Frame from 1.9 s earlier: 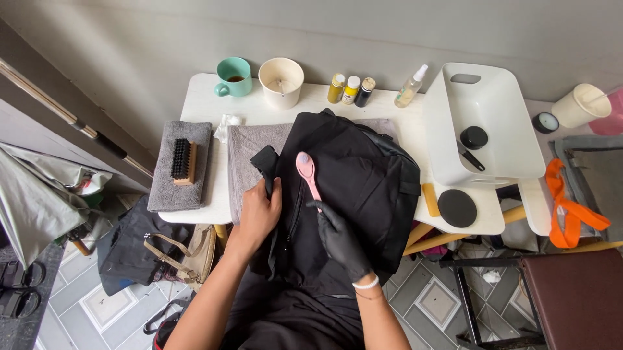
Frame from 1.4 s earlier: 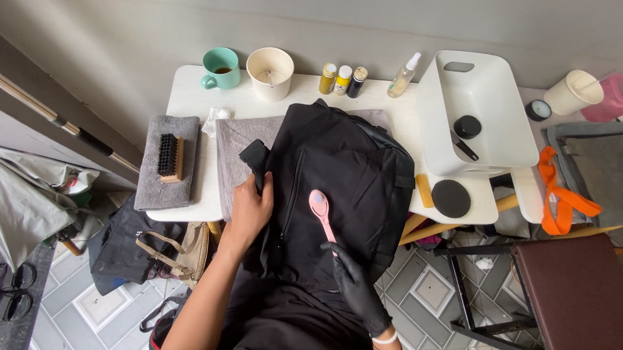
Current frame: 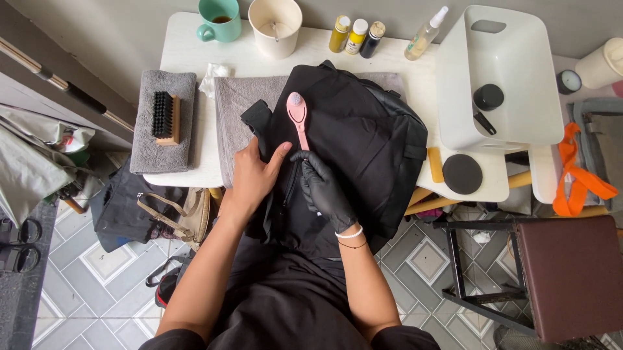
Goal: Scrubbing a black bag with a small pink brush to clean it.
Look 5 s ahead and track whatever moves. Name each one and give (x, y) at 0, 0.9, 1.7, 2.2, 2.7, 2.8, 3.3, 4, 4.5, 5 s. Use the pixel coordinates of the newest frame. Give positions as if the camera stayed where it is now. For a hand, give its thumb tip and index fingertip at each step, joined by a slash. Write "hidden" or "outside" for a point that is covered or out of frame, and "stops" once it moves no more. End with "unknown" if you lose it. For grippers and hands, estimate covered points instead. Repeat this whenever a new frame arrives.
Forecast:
small pink brush: (301, 129) (305, 136) (313, 166) (309, 169) (308, 158) (302, 142) (325, 198) (307, 152) (316, 175) (313, 178)
right hand: (306, 164)/(291, 160) (312, 173)/(299, 167) (320, 200)/(309, 187) (318, 206)/(306, 197) (317, 197)/(307, 197) (311, 181)/(299, 182) (330, 235)/(321, 233) (313, 191)/(304, 191) (325, 213)/(318, 213) (319, 216)/(313, 218)

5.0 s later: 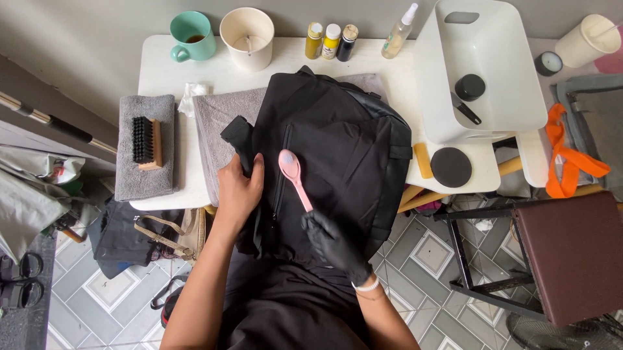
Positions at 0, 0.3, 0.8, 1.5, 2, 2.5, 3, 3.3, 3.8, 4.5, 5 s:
small pink brush: (299, 186) (317, 199) (290, 154) (289, 143) (321, 209) (291, 141) (323, 204) (298, 151) (323, 202) (297, 156) (319, 180)
right hand: (309, 223)/(303, 225) (322, 236)/(313, 235) (295, 193)/(286, 197) (295, 179)/(286, 184) (324, 244)/(317, 246) (292, 177)/(283, 181) (327, 240)/(322, 248) (304, 188)/(295, 190) (325, 239)/(318, 240) (298, 195)/(289, 197) (321, 216)/(312, 218)

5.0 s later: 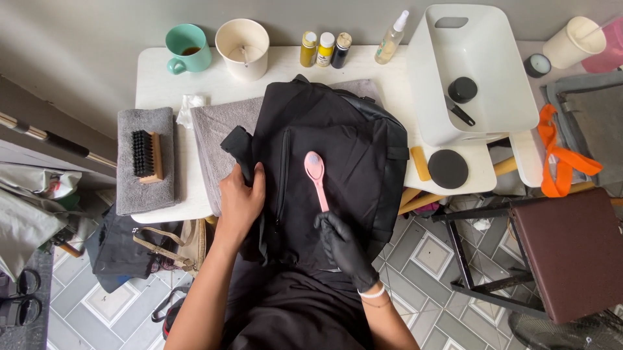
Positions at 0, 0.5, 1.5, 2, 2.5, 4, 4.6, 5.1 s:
small pink brush: (319, 187) (315, 190) (326, 200) (310, 155) (326, 203) (327, 141) (371, 198) (367, 199)
left hand: (255, 166)/(252, 184) (255, 166)/(253, 184) (258, 167)/(252, 186) (260, 166)/(249, 186) (262, 167)/(248, 187) (258, 168)/(252, 174) (297, 184)/(286, 168) (343, 151)/(332, 123)
right hand: (323, 223)/(314, 225) (319, 229)/(310, 230) (326, 237)/(322, 242) (313, 190)/(307, 198) (326, 243)/(319, 246) (324, 177)/(315, 180) (375, 240)/(369, 218) (370, 238)/(371, 209)

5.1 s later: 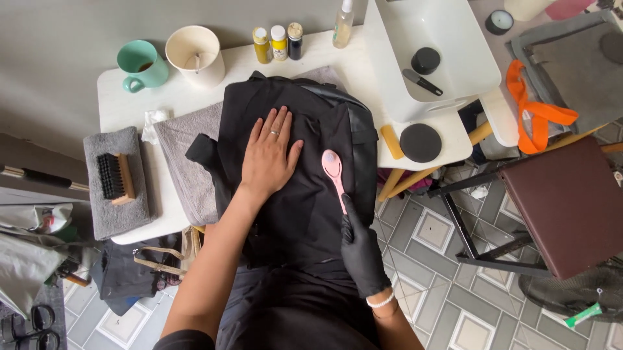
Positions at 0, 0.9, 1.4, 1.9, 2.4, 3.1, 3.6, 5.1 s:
small pink brush: (338, 185) (326, 135) (322, 140) (296, 117) (288, 116) (330, 141) (348, 201) (394, 148)
left hand: (304, 141)/(291, 115) (317, 150)/(286, 114) (318, 152)/(279, 111) (312, 156)/(268, 110) (270, 137)/(261, 107) (297, 137)/(275, 112) (298, 137)/(275, 108) (302, 259)/(294, 239)
right hand: (346, 223)/(343, 194) (328, 161)/(330, 137) (324, 164)/(328, 135) (324, 172)/(326, 147) (300, 148)/(297, 124) (333, 162)/(335, 139) (350, 238)/(352, 210) (375, 186)/(384, 191)

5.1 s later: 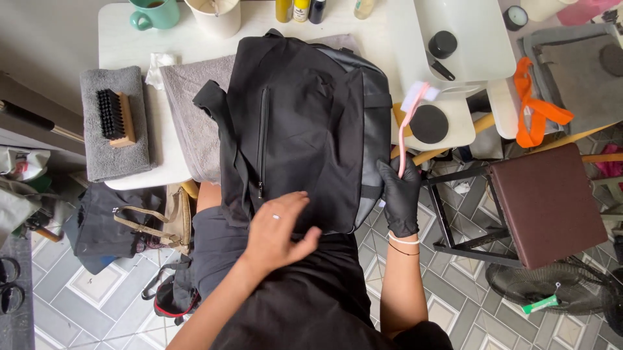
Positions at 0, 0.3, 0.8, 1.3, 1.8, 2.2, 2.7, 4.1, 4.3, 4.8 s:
small pink brush: (404, 124) (421, 78) (385, 10) (447, 57) (599, 172) outside (331, 40) (295, 145) (278, 112) (283, 139)
black messenger bag: (304, 134) (301, 132) (250, 91) (212, 87) (281, 148) (343, 193) (288, 213) (289, 128) stops
left hand: (309, 219)/(304, 198) (298, 222)/(312, 202) (144, 162)/(152, 122) outside (155, 238)/(130, 225) (155, 238)/(171, 232) (241, 173)/(220, 161) (201, 85)/(178, 68) (201, 87)/(179, 69) (198, 85)/(184, 66)
right hand: (380, 160)/(388, 166) (387, 129)/(399, 132) (382, 59)/(385, 28) (404, 189)/(407, 128) outside (353, 132)/(334, 29) (320, 97)/(342, 108) (306, 170)/(298, 154) (291, 138)/(283, 122) (295, 166)/(287, 146)

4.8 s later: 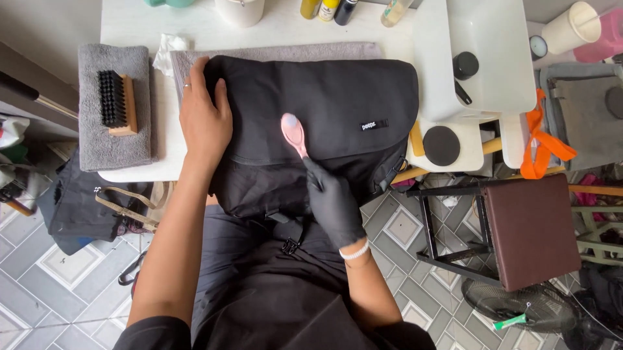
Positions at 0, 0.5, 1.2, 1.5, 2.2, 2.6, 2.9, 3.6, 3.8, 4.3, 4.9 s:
small pink brush: (302, 149) (276, 87) (293, 147) (258, 83) (270, 131) (250, 98) (274, 171) (247, 145) (263, 174) (251, 130) (252, 128)
left hand: (219, 82)/(206, 60) (197, 76)/(206, 84) (191, 73)/(204, 72) (191, 79)/(209, 92) (189, 81)/(206, 94) (193, 80)/(207, 99) (189, 76)/(186, 102) (169, 82)/(210, 69) (169, 82)/(211, 68) (189, 77)/(194, 68) (191, 68)/(198, 71)
right hand: (311, 179)/(305, 157) (287, 112)/(277, 97) (299, 168)/(295, 153) (266, 106)/(259, 91) (283, 156)/(274, 138) (263, 126)/(255, 107) (290, 196)/(280, 178) (266, 171)/(252, 150) (281, 197)/(269, 180) (266, 156)/(255, 138) (268, 153)/(259, 135)

